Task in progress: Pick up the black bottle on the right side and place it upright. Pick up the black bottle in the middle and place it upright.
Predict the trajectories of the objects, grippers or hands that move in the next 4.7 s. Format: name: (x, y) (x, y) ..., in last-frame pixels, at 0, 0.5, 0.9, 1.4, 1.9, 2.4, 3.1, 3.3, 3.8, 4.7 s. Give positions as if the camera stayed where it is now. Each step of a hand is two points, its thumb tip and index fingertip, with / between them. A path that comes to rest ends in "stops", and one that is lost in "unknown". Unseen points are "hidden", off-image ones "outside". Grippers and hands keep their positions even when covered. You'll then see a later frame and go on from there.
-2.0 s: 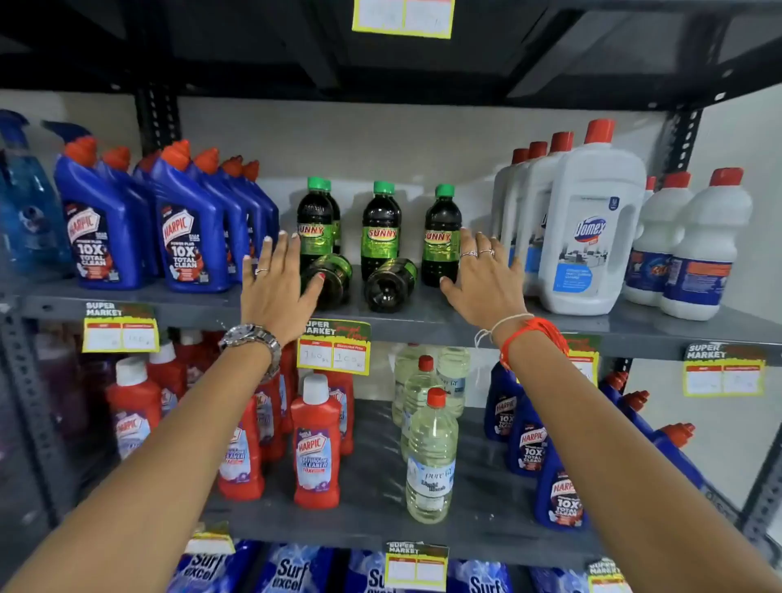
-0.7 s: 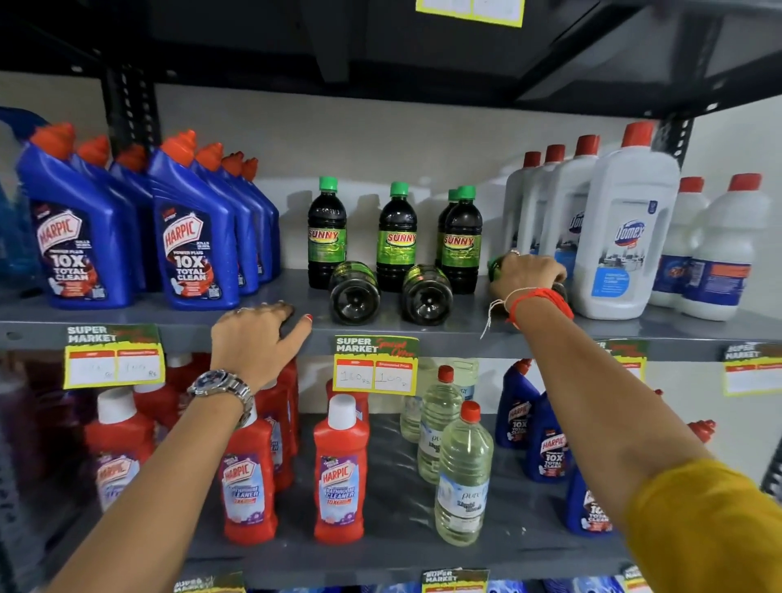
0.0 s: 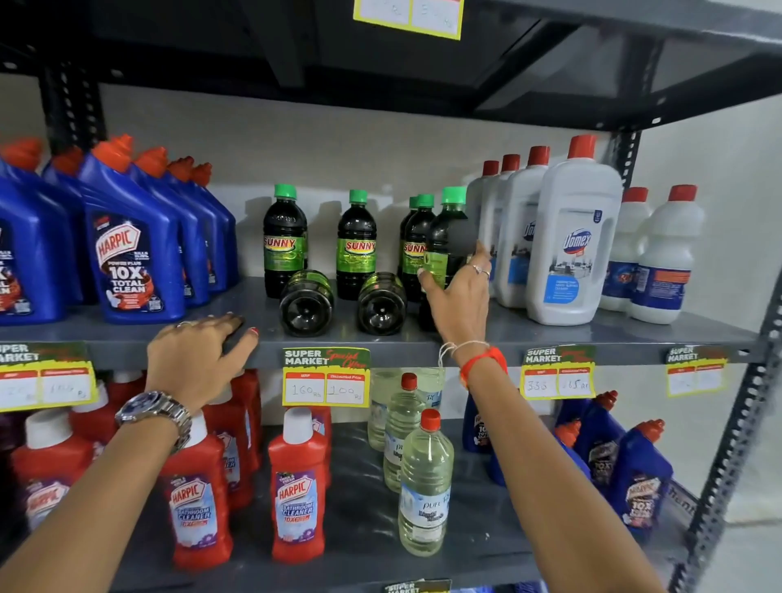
black Sunny bottle with green cap: (381, 304) (381, 304) (381, 304) (381, 304) (381, 304) (381, 304) (379, 306) (381, 305) (370, 231) (368, 257)
right hand: (421, 270)/(472, 245) (413, 288)/(483, 256) (422, 287)/(469, 269) (429, 293)/(467, 270) (425, 288)/(472, 269) (429, 247)/(472, 221) (353, 295)/(372, 293) (348, 296)/(377, 285) (341, 245)/(398, 200) (347, 284)/(399, 241)

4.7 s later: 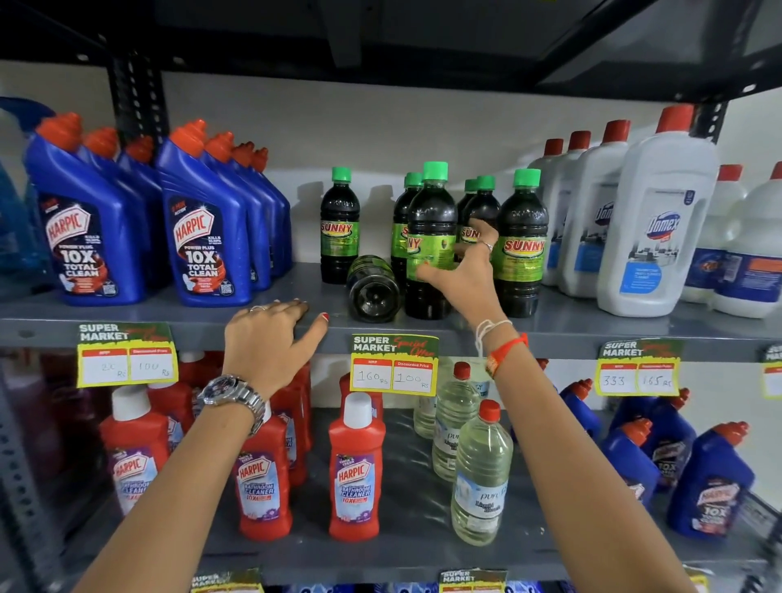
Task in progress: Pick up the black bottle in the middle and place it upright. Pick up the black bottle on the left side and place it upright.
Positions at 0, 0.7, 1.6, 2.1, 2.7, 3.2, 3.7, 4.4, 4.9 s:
black Sunny bottle with green cap: (373, 289) (373, 289) (373, 289) (361, 268) (347, 242) (325, 238) stops
left hand: (327, 318)/(303, 317) (326, 317)/(303, 317) (328, 318)/(304, 314) (307, 320)/(286, 317) stops
right hand: (413, 270)/(465, 226) (422, 271)/(451, 241) (393, 235)/(436, 198) unknown

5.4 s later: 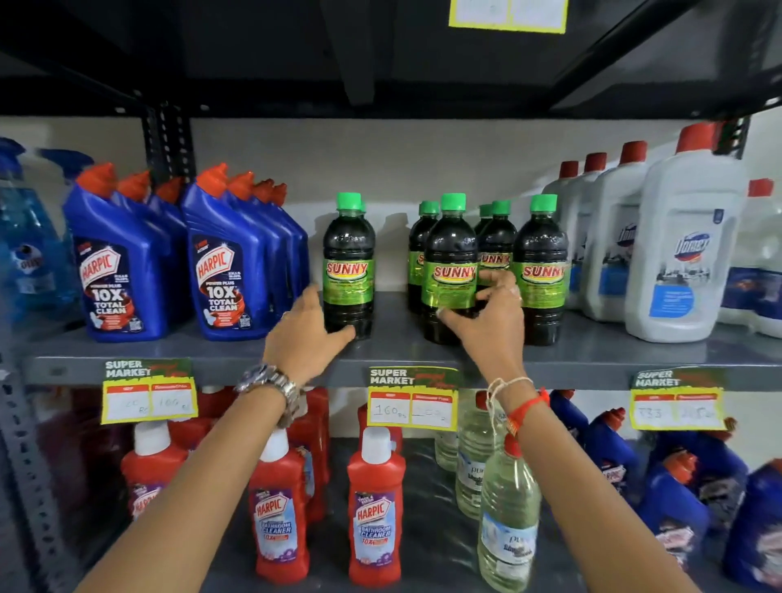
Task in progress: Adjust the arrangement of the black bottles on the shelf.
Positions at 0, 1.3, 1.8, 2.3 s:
left hand: (356, 324)/(321, 284) (362, 331)/(336, 307) (372, 340)/(308, 306) (367, 351)/(319, 355)
right hand: (438, 309)/(474, 280) (428, 319)/(457, 290) (519, 301)/(549, 275) (512, 321)/(550, 299)

